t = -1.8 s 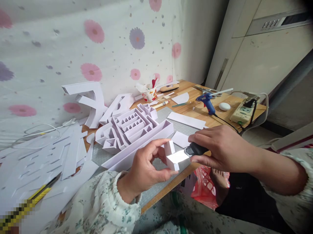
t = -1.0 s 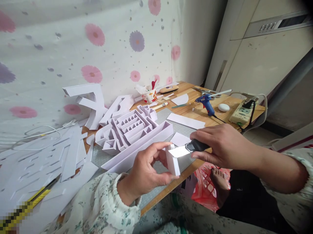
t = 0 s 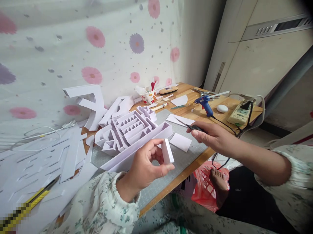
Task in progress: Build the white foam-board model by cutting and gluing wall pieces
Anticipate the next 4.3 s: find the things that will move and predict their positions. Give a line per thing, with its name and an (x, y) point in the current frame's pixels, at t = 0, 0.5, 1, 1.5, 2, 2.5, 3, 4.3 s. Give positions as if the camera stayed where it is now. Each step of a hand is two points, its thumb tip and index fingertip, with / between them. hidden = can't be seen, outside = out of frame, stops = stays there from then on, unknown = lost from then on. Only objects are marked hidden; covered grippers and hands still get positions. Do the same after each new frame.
black utility knife: (195, 129) (186, 142) (182, 147) (189, 123) (188, 128) stops
white foam-board wall piece: (168, 152) (163, 151) (167, 154) (192, 220) (194, 223) (194, 221) (169, 164) (156, 155)
small square white foam-board piece: hidden hidden hidden (159, 150) (159, 150) (159, 150) (159, 150) (161, 141)
rectangular white foam-board piece: (180, 142) (180, 142) (180, 142) (180, 142) (180, 142) (180, 142) (179, 142) (178, 150)
left hand: (175, 167)/(167, 143) (170, 161)/(167, 145) (163, 154)/(173, 157) outside/(198, 206) outside/(202, 206) outside/(206, 205) (169, 174)/(173, 155) (158, 149)/(158, 154)
right hand: (189, 133)/(189, 136) (181, 151)/(178, 148) (172, 161)/(169, 147) (191, 129)/(188, 123) (168, 151)/(165, 150) (175, 152)/(176, 155) (180, 146)/(178, 138) (163, 149)/(157, 140)

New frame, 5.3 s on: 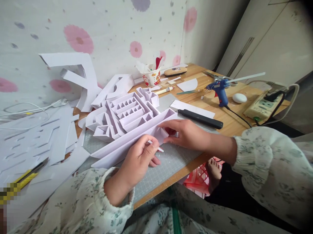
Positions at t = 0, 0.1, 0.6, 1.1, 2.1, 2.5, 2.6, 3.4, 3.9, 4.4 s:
white foam-board wall piece: (156, 146) (156, 146) (153, 145) (148, 136) hidden hidden hidden hidden hidden hidden
left hand: (158, 140)/(157, 145) (158, 140)/(157, 146) (159, 143)/(156, 145) (149, 140)/(152, 131) (154, 139)/(158, 140) (156, 139)/(162, 141) (156, 139)/(162, 140) (152, 136)/(157, 139) (152, 136)/(157, 140) (151, 135)/(155, 141)
right hand: (164, 142)/(159, 129) (164, 140)/(158, 128) (164, 144)/(163, 141) (164, 139)/(169, 143) (168, 139)/(166, 140) (169, 138)/(162, 135) (168, 138)/(161, 134) stops

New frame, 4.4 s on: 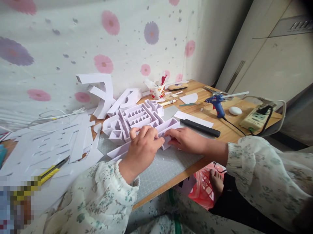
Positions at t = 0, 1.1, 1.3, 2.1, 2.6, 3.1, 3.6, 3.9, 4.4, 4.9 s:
left hand: (157, 139)/(160, 145) (158, 140)/(162, 144) (158, 140)/(162, 144) (162, 141)/(164, 142) (160, 140)/(163, 142) (160, 141)/(166, 141) stops
right hand: (170, 142)/(165, 138) (170, 142)/(164, 138) (169, 142)/(164, 139) (171, 142)/(162, 140) (172, 141)/(162, 136) (174, 140)/(162, 136) (187, 138)/(177, 137) (203, 148)/(180, 145) (189, 153)/(178, 136) (189, 143)/(179, 144)

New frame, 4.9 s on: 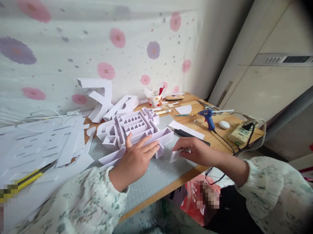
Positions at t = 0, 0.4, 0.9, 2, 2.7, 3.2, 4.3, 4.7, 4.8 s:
rectangular white foam-board piece: (178, 155) (166, 146) stops
left hand: (147, 152)/(161, 149) (150, 153)/(162, 150) (153, 154)/(161, 150) (157, 152)/(162, 151) stops
right hand: (181, 154)/(172, 154) (170, 152)/(170, 155) (167, 151)/(166, 154) (167, 150)/(164, 151) stops

